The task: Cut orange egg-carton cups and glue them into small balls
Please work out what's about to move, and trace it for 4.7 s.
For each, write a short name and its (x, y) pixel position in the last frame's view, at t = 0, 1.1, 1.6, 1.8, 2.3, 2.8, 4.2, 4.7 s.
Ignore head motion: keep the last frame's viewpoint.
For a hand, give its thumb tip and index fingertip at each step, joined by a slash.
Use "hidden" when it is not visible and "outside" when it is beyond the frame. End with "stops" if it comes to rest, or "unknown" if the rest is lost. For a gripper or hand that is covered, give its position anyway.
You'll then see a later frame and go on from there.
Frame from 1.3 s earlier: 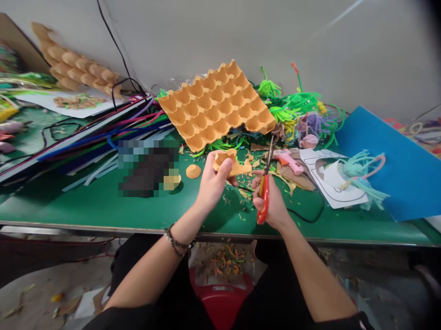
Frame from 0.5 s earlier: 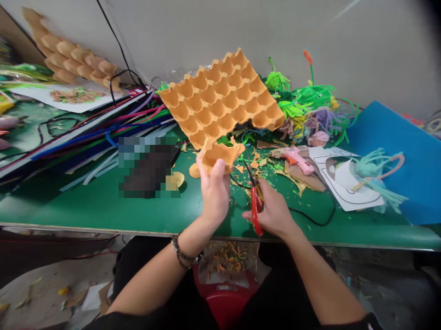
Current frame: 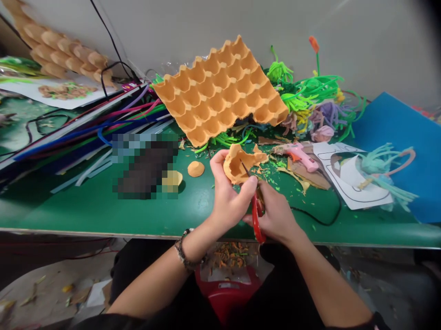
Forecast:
scissors with red and yellow handles: (255, 200) (263, 196) (262, 190) (259, 189) (262, 191) (264, 190) (262, 194) (268, 193)
orange egg-carton cup: (238, 165) (247, 166) (238, 164) (236, 166) (237, 175) (237, 161) (240, 174) (244, 168)
left hand: (255, 175)/(231, 154) (256, 171)/(248, 165) (243, 164)/(238, 171) (239, 163)/(235, 172) (242, 171)/(234, 184) (239, 159)/(242, 157) (237, 156)/(243, 172) (254, 175)/(247, 153)
right hand: (240, 210)/(251, 194) (251, 191)/(261, 188) (256, 191)/(265, 196) (252, 192)/(261, 192) (245, 200)/(262, 191) (248, 195)/(266, 195) (246, 198)/(265, 199) (255, 189)/(271, 203)

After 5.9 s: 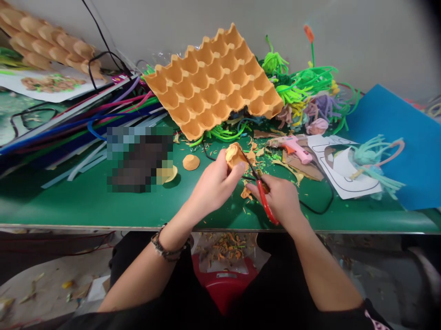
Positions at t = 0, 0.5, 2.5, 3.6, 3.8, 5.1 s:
orange egg-carton cup: (236, 157) hidden (238, 159) (243, 166) (245, 169) (245, 173)
right hand: (244, 182)/(262, 192) (246, 184)/(265, 193) (242, 187)/(262, 182) (242, 185)/(262, 183) (244, 185)/(264, 186) (250, 182)/(271, 192)

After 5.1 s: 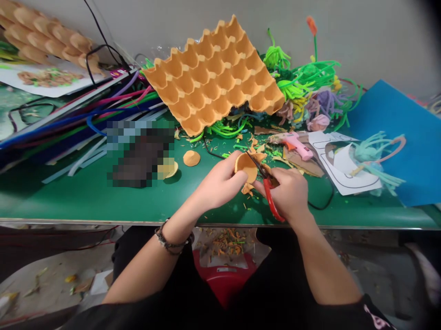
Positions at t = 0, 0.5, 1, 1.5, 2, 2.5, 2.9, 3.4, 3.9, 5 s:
scissors with red and yellow handles: (267, 182) (261, 179) (263, 179) (272, 171) (266, 183) (264, 185) (270, 176) (276, 170) (264, 176) (264, 182)
orange egg-carton cup: (246, 168) (245, 167) (244, 166) (243, 160) (242, 167) (238, 167) (238, 166) (243, 146) (238, 147) (236, 154)
left hand: (243, 174)/(244, 172) (243, 177)/(250, 167) (246, 173)/(245, 170) (237, 147)/(246, 158) (234, 147)/(248, 159) (232, 147)/(246, 158) (233, 146)/(238, 163) (247, 160)/(244, 125) (251, 166)/(241, 129) (248, 167)/(234, 143)
right hand: (250, 178)/(271, 188) (241, 184)/(261, 180) (247, 178)/(269, 187) (251, 179)/(266, 170) (245, 186)/(267, 186) (246, 184)/(270, 193) (251, 175)/(274, 187) (254, 182)/(266, 182) (244, 190)/(257, 177) (248, 181)/(270, 193)

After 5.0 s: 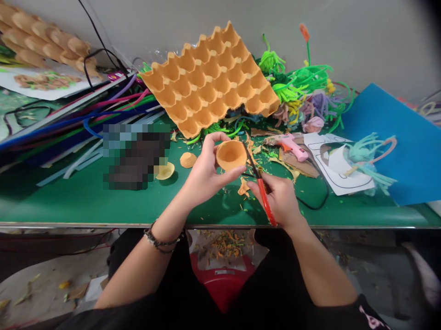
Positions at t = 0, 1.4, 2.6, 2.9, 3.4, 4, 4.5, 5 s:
orange egg-carton cup: (232, 156) (234, 155) (233, 164) (233, 171) (233, 163) (234, 170) (230, 164) (225, 165)
left hand: (244, 168)/(229, 145) (241, 164)/(242, 148) (236, 163)/(241, 165) (238, 171)/(246, 168) (243, 170)/(241, 161) (242, 176)/(238, 170) (242, 165)/(235, 165) (236, 163)/(227, 173)
right hand: (244, 182)/(266, 194) (244, 179)/(268, 190) (236, 187)/(259, 185) (235, 190)/(258, 188) (240, 180)/(262, 189) (236, 191)/(258, 184) (236, 195)/(255, 186) (240, 185)/(262, 195)

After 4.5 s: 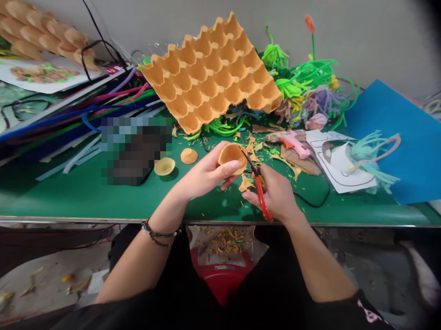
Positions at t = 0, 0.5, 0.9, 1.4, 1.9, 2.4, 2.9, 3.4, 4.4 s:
scissors with red and yellow handles: (257, 180) (257, 182) (254, 183) (253, 186) (272, 166) (278, 161) (272, 163) (269, 164) (263, 170)
orange egg-carton cup: (232, 159) (227, 161) (219, 162) (224, 171) (220, 161) (203, 155) stops
left hand: (244, 160)/(237, 161) (238, 159)/(228, 169) (222, 146)/(210, 172) (226, 157)/(218, 179) (235, 158)/(218, 171) (265, 182)/(254, 178) (258, 172)/(248, 181) (241, 169)/(231, 171) (241, 171)/(232, 176)
right hand: (237, 191)/(256, 182) (242, 181)/(263, 191) (238, 188)/(262, 191) (239, 206)/(259, 195) (269, 168)/(262, 182) (278, 158)/(254, 163) (263, 163)/(260, 180) (265, 165)/(259, 175) (265, 162)/(269, 167)

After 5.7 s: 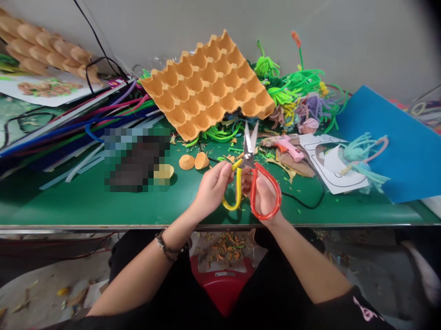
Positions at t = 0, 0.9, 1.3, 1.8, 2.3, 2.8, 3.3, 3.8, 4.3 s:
scissors with red and yellow handles: (249, 168) (265, 164) (258, 166) (243, 184) (243, 186) (247, 188) (246, 191) (249, 181) (249, 182)
orange egg-carton cup: (201, 161) (217, 169) (221, 165) (217, 160) (215, 162) (217, 164) (222, 166) (217, 160) (214, 159)
left hand: (231, 165)/(227, 181) (223, 179)/(218, 165) (223, 177)/(228, 156) (227, 172)/(224, 143) (231, 172)/(215, 149) (233, 173)/(217, 153) (236, 176)/(222, 155) (231, 170)/(220, 150) (231, 171)/(218, 147)
right hand: (254, 176)/(238, 175) (257, 170)/(253, 174) (254, 175)/(250, 176) (229, 195)/(243, 182) (225, 199)/(244, 187) (230, 191)/(253, 192) (234, 193)/(250, 191) (236, 186)/(247, 189) (237, 197)/(237, 190)

